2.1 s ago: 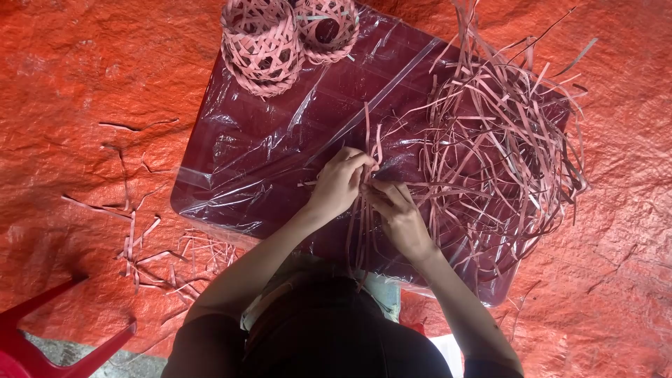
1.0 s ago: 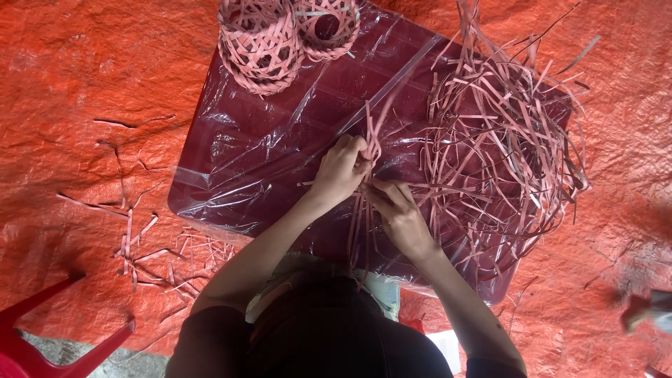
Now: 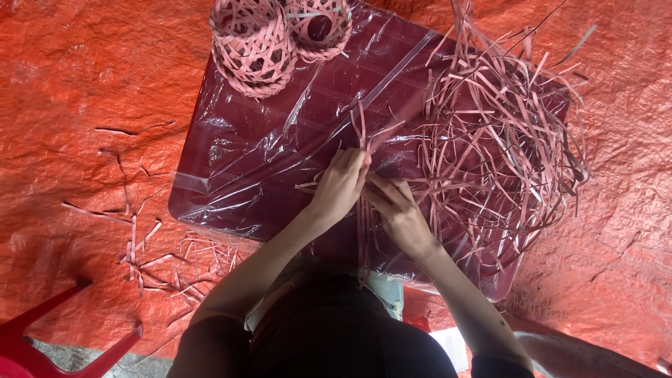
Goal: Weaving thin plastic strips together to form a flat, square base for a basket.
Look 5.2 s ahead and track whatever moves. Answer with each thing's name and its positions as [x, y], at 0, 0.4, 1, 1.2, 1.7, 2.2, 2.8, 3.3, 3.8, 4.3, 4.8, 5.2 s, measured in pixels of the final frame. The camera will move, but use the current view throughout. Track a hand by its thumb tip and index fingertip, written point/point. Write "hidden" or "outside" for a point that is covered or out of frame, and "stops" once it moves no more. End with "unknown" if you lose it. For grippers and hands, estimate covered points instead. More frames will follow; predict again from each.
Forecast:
long pink plastic strip: hidden hidden hidden hidden hidden hidden [519, 115] [549, 124] [482, 131] [417, 138] [354, 146] [356, 172]
left hand: [364, 169]/[365, 168] [371, 172]/[367, 159] [372, 161]/[366, 136] [371, 168]/[377, 148] [363, 176]/[370, 154] [363, 177]/[373, 161] [362, 180]/[373, 162] [360, 177]/[371, 162] [360, 179]/[372, 168] [361, 180]/[374, 171] [358, 182]/[372, 179] [355, 180]/[375, 168]
right hand: [381, 199]/[364, 193] [384, 200]/[366, 195] [383, 198]/[363, 188] [384, 198]/[365, 192] [384, 198]/[364, 191] [410, 193]/[401, 180] [528, 126]/[543, 116] [585, 167]/[588, 168] unknown

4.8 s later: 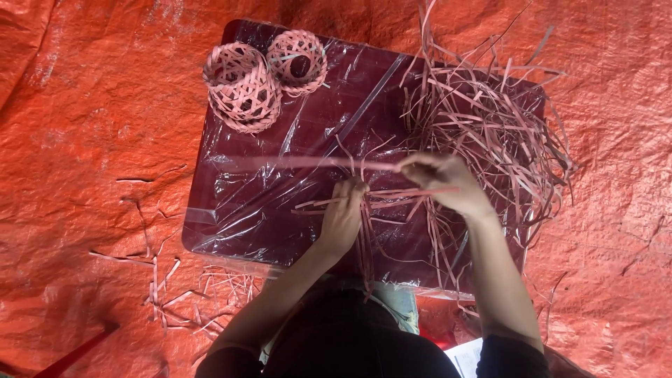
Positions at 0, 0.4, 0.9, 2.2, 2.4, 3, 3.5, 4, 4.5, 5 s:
long pink plastic strip: [341, 163] [352, 188] stops
left hand: [354, 197]/[366, 192] [350, 196]/[366, 181] [359, 193]/[356, 163] [354, 211]/[351, 192] [354, 211]/[351, 194] [353, 209]/[351, 201] [347, 201]/[351, 204] [348, 203]/[353, 207] [346, 201]/[351, 204] [343, 205]/[347, 206]
right hand: [410, 173]/[398, 169] [417, 191]/[417, 192] [367, 203]/[364, 190] [364, 211]/[368, 195] [367, 209]/[367, 194] [370, 204]/[366, 194] [377, 204]/[369, 197] [376, 203]/[370, 199] [373, 204]/[372, 202] [366, 208]/[371, 202]

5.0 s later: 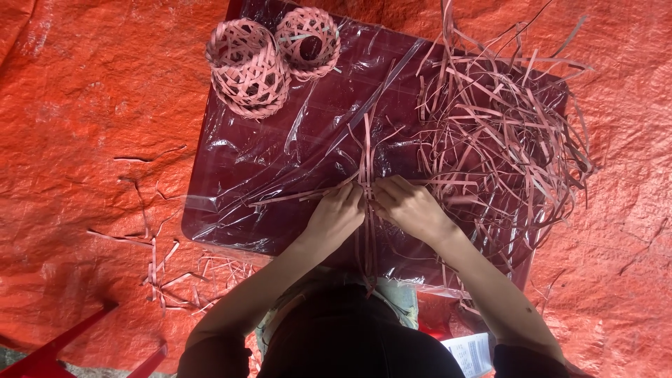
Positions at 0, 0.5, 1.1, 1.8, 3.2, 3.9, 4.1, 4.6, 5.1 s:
thin bent pink plastic strip: hidden hidden hidden hidden hidden [403, 215] [404, 219] [559, 255] [624, 278]
left hand: [350, 198]/[354, 200] [351, 199]/[355, 205] [354, 196]/[357, 193] [353, 209]/[358, 190] [363, 208]/[361, 177] [350, 203]/[358, 193] [350, 203]/[357, 195] [341, 212]/[355, 194] [341, 211]/[355, 194]
right hand: [374, 204]/[379, 197] [374, 201]/[377, 195] [381, 196]/[378, 194] [380, 202]/[377, 187] [378, 205]/[371, 179] [399, 218]/[399, 212] [403, 223]/[404, 219] [610, 277]/[643, 258] [639, 272]/[638, 281]

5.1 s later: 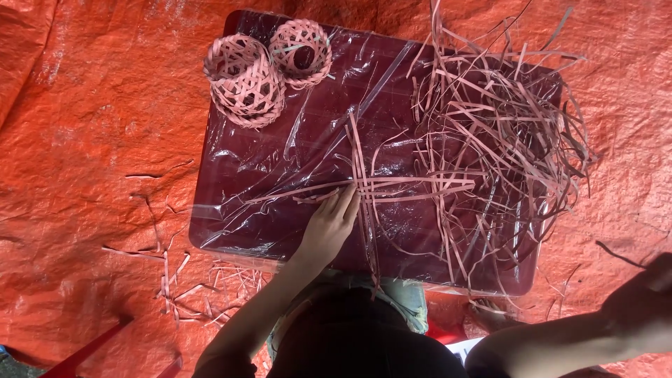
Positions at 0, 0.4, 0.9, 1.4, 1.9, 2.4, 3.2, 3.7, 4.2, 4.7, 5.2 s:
thin bent pink plastic strip: [635, 264] [434, 219] [423, 222] [377, 191] [373, 191] [370, 187] hidden hidden hidden hidden hidden
left hand: [345, 213]/[357, 195] [355, 210]/[365, 196] [355, 210]/[364, 192] [359, 211]/[366, 170] [359, 208]/[359, 165] [355, 204]/[364, 176] [350, 193]/[363, 185] [347, 196]/[361, 188] [351, 203]/[366, 173] [353, 209]/[366, 170] [353, 210]/[362, 170]
right hand: [650, 257]/[649, 266] [442, 223]/[434, 219] [427, 225]/[427, 221] [377, 201]/[378, 191] [381, 199]/[377, 199] [372, 205]/[374, 195] [367, 202]/[374, 196] [369, 199]/[372, 194] [369, 202]/[370, 192] stops

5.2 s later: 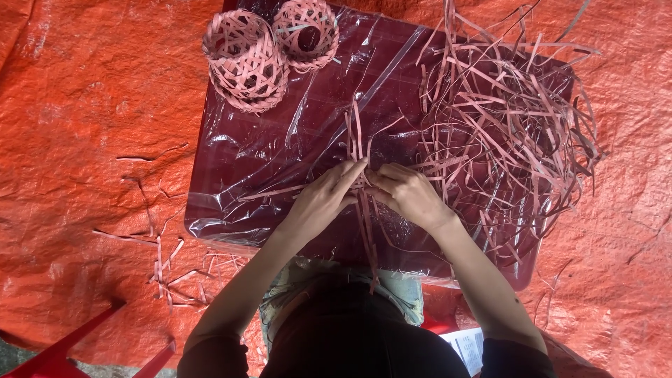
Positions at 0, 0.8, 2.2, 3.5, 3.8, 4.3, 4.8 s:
thin bent pink plastic strip: hidden hidden hidden [373, 176] [373, 175] [396, 178] [382, 230]
left hand: [354, 202]/[365, 161] [345, 192]/[358, 170] [352, 181]/[358, 179] [340, 173]/[367, 175] [340, 172]/[367, 177] [335, 180]/[363, 176] [353, 197]/[363, 180]
right hand: [371, 193]/[369, 181] [371, 191]/[371, 184] [370, 190]/[370, 183] [372, 194]/[371, 177] [370, 194]/[371, 179] [402, 191]/[393, 180] [397, 232]/[383, 227]

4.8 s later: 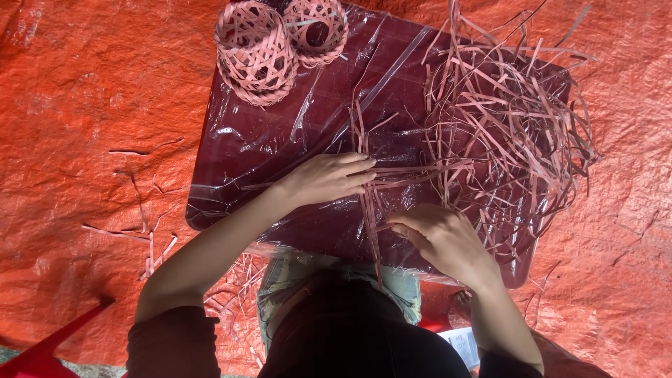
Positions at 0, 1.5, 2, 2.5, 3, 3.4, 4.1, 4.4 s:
thin bent pink plastic strip: [388, 226] [402, 225] [399, 226] [392, 219] [402, 224] [404, 226] [379, 212] [390, 214]
left hand: [357, 194]/[368, 177] [361, 190]/[368, 177] [361, 192]/[369, 177] [361, 192]/[369, 178] [359, 208]/[372, 178] [361, 215]/[371, 176] [364, 222]/[370, 177] [368, 203]/[370, 176]
right hand: [404, 228]/[389, 223] [391, 212]/[384, 212] [388, 212]/[381, 215] [391, 222]/[381, 224] [387, 206]/[383, 209] [387, 208]/[384, 208] [366, 219]/[361, 215] [392, 211]/[386, 207]

